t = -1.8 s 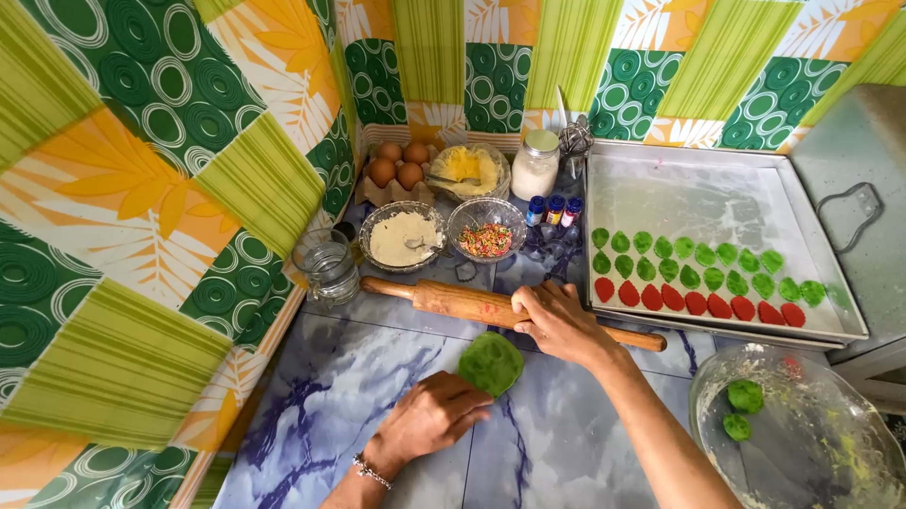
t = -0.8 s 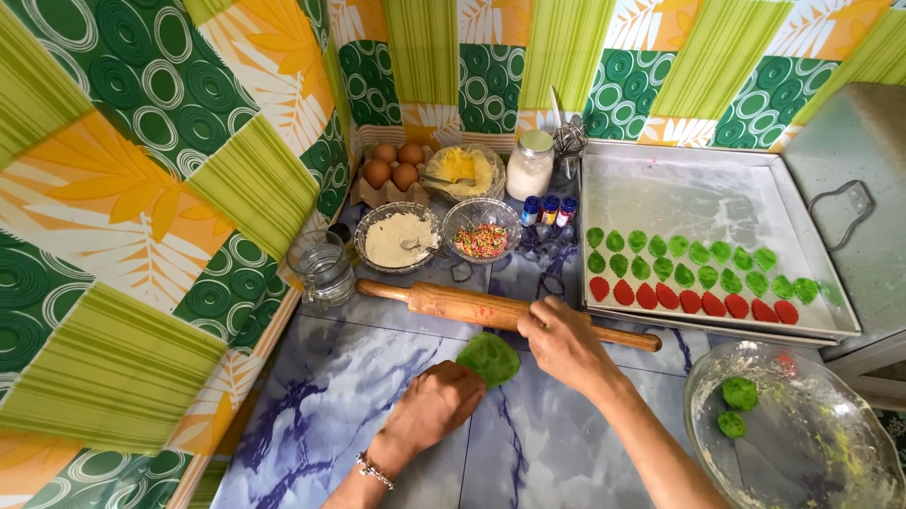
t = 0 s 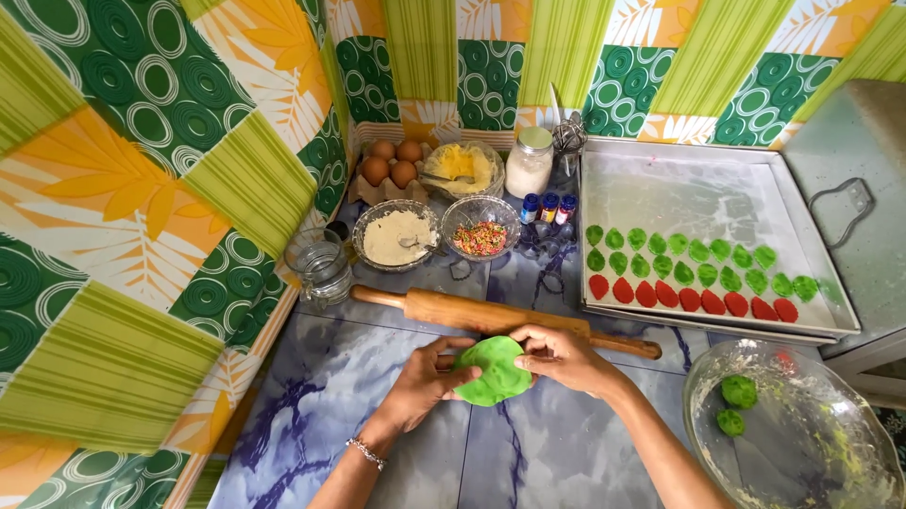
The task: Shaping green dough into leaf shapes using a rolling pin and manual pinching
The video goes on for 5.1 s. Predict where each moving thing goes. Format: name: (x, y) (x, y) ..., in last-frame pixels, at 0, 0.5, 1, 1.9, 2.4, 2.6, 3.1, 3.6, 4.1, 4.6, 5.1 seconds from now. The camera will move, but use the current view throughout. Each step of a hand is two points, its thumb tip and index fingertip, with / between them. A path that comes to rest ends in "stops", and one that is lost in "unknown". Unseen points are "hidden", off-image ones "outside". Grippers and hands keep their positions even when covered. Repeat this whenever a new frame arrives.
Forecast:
wooden rolling pin: (497, 318) (497, 318) (497, 317) (489, 334) (488, 349) (488, 349) (489, 361) (490, 374) (494, 394) (494, 399) (492, 368)
left hand: (479, 372)/(477, 345) (467, 364)/(471, 338) (447, 341)/(454, 326) (427, 358)/(428, 319) (453, 321)/(436, 320) (449, 297)/(431, 316) (436, 325)/(437, 308) (448, 341)/(433, 317) (451, 381)/(430, 336) (451, 392)/(429, 347) (453, 324)/(436, 299)
right hand: (514, 362)/(503, 349) (515, 361)/(501, 344) (525, 331)/(528, 330) (516, 352)/(511, 316) (509, 305)/(527, 325) (519, 310)/(526, 318) (520, 325)/(519, 310) (528, 349)/(527, 319) (537, 385)/(536, 341) (535, 398)/(538, 349) (522, 331)/(525, 294)

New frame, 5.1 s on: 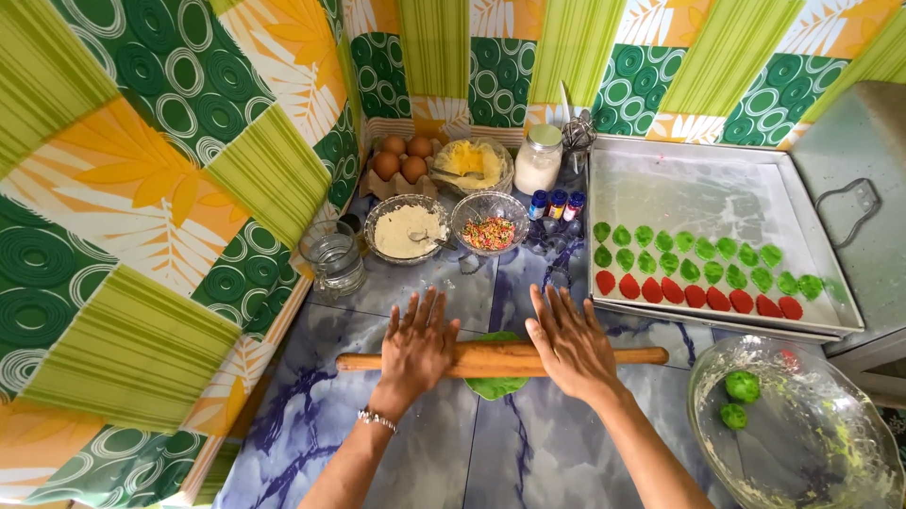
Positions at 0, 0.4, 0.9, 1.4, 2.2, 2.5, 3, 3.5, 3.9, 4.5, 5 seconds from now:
wooden rolling pin: (500, 359) (499, 338) (499, 325) (499, 339) (499, 362) (500, 371) (502, 392) (502, 377) (502, 357) (503, 330) (501, 320)
left hand: (461, 316)/(445, 291) (463, 288)/(456, 276) (470, 273)/(464, 264) (464, 299)/(463, 282) (465, 336)/(453, 299) (463, 361)/(449, 313) (467, 404)/(454, 353) (469, 375)/(454, 326) (470, 324)/(453, 292) (474, 281)/(466, 267) (472, 262)/(455, 271)
right hand: (529, 324)/(532, 288) (526, 286)/(530, 260) (531, 262)/(537, 247) (532, 294)/(537, 268) (529, 331)/(535, 297) (534, 352)/(542, 307) (543, 398)/(549, 349) (539, 369)/(549, 324) (531, 329)/(537, 293) (532, 278)/(539, 252) (547, 266)/(549, 256)

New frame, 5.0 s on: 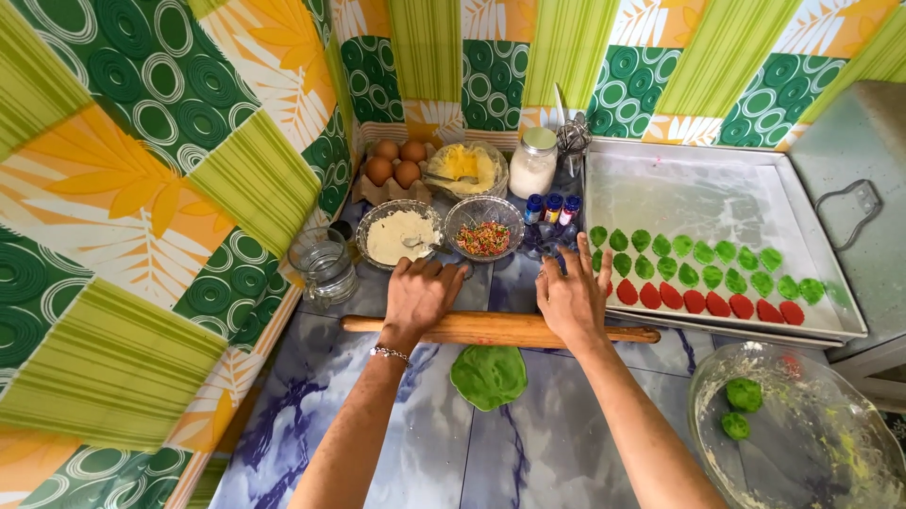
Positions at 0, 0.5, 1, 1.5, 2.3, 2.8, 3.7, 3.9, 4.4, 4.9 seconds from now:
flat green dough disc: (488, 375) (488, 375) (492, 372) (492, 371) (493, 368) (493, 355) (505, 380) (503, 383) (501, 381) (495, 377)
left hand: (467, 270)/(449, 280) (462, 266)/(445, 277) (481, 428)/(477, 393) (485, 398)/(478, 398) (500, 412)/(491, 375) (485, 375)/(486, 365) (490, 358)/(508, 351) (484, 362)/(503, 356) (477, 370)/(484, 355) (471, 363)/(475, 347)
right hand: (543, 273)/(545, 263) (521, 310)/(536, 322) (518, 294)/(542, 318) (519, 294)/(538, 313) (515, 297)/(539, 319) (516, 298)/(541, 319) (543, 345)/(520, 351) (527, 373)/(517, 345) (520, 372)/(514, 348) (522, 373)/(512, 354)

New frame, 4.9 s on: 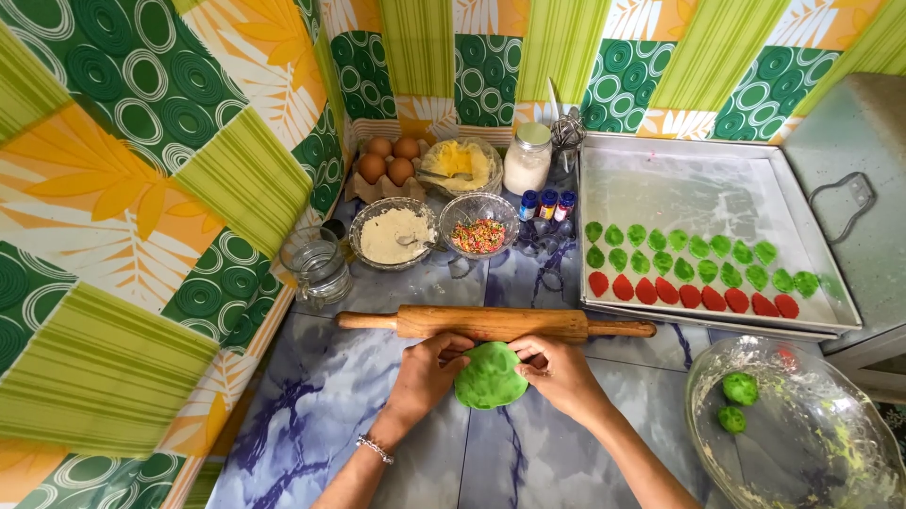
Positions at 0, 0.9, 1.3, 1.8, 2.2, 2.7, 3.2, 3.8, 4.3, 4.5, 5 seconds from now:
wooden rolling pin: (493, 324) (494, 334) (494, 331) (493, 347) (494, 355) (494, 367) (495, 378) (499, 393) (502, 406) stops
left hand: (467, 361)/(471, 345) (449, 328)/(444, 319) (453, 276)/(442, 282) (458, 291)/(443, 298) (451, 300)/(443, 294) (447, 317)/(439, 306) (448, 343)/(440, 320) (455, 363)/(444, 337) (462, 385)/(441, 345) (462, 392)/(441, 351) (462, 400)/(440, 359)
right hand: (518, 370)/(509, 351) (528, 323)/(535, 319) (520, 304)/(540, 319) (521, 300)/(525, 303) (517, 316)/(515, 302) (514, 329)/(513, 310) (519, 347)/(521, 314) (530, 376)/(535, 333) (533, 404)/(547, 353) (533, 412)/(548, 359) (534, 419)/(549, 369)

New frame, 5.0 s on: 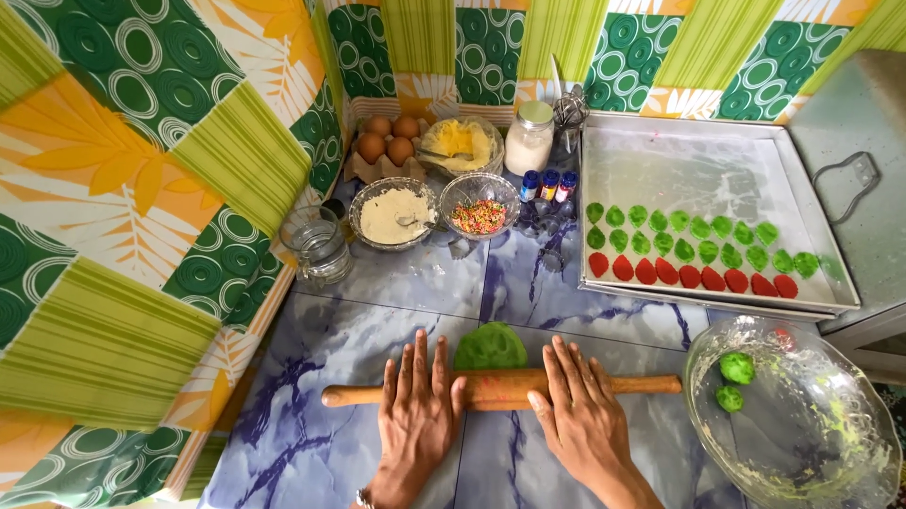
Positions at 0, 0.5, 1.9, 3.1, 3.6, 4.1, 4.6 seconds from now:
wooden rolling pin: (501, 389) (499, 365) (496, 312) (499, 340) (501, 363) (502, 380) (503, 384)
left hand: (462, 379)/(440, 338) (459, 334)/(453, 317) (450, 238)/(443, 246) (457, 298)/(442, 281) (455, 331)/(444, 314) (455, 370)/(440, 326) (455, 377)/(437, 332)
right hand: (533, 397)/(548, 348) (528, 345)/(534, 305) (537, 253)/(544, 251) (538, 298)/(557, 260) (546, 342)/(560, 304) (557, 380)/(563, 339) (566, 380)/(557, 346)

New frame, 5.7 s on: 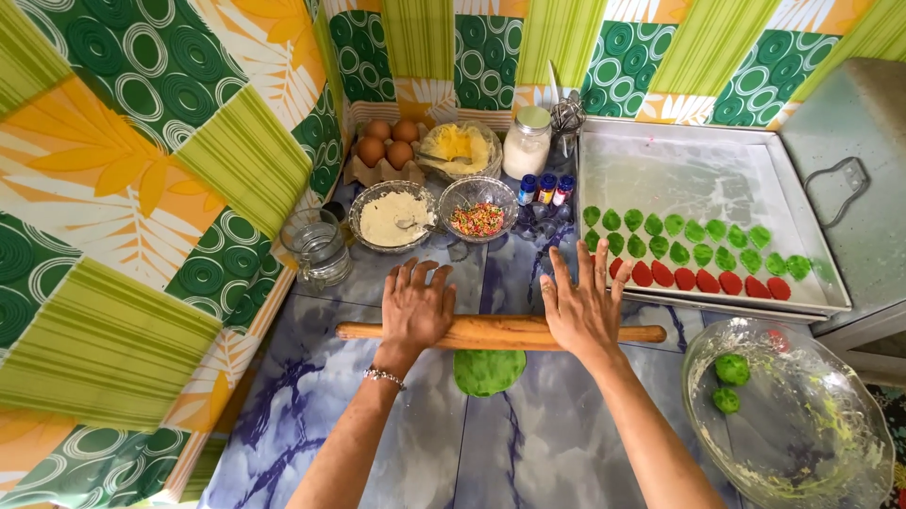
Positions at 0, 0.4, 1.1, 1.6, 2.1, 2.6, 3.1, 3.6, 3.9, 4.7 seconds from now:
wooden rolling pin: (498, 332) (497, 322) (499, 313) (480, 312) (429, 299) (415, 299) stops
small metal leaf cutter: (550, 263) (550, 263) (550, 263) (550, 263) (550, 263) (550, 263) (550, 263) (550, 265) (550, 269) (493, 375)
left hand: (453, 288)/(448, 270) (456, 267)/(453, 263) (492, 336)/(497, 292) (481, 337)/(478, 291) (435, 322)/(425, 281) (423, 316)/(410, 278) (423, 319)/(410, 280) (423, 319)/(411, 280) (423, 319)/(411, 279) (432, 324)/(413, 279)
right hand: (541, 278)/(552, 251) (554, 265)/(554, 251) (585, 242)/(592, 221) (602, 237)/(611, 213) (598, 244)/(604, 222) (565, 275)/(561, 260) (549, 289)/(550, 261) (552, 286)/(550, 266) (554, 292)/(552, 280) (492, 393)/(495, 392)

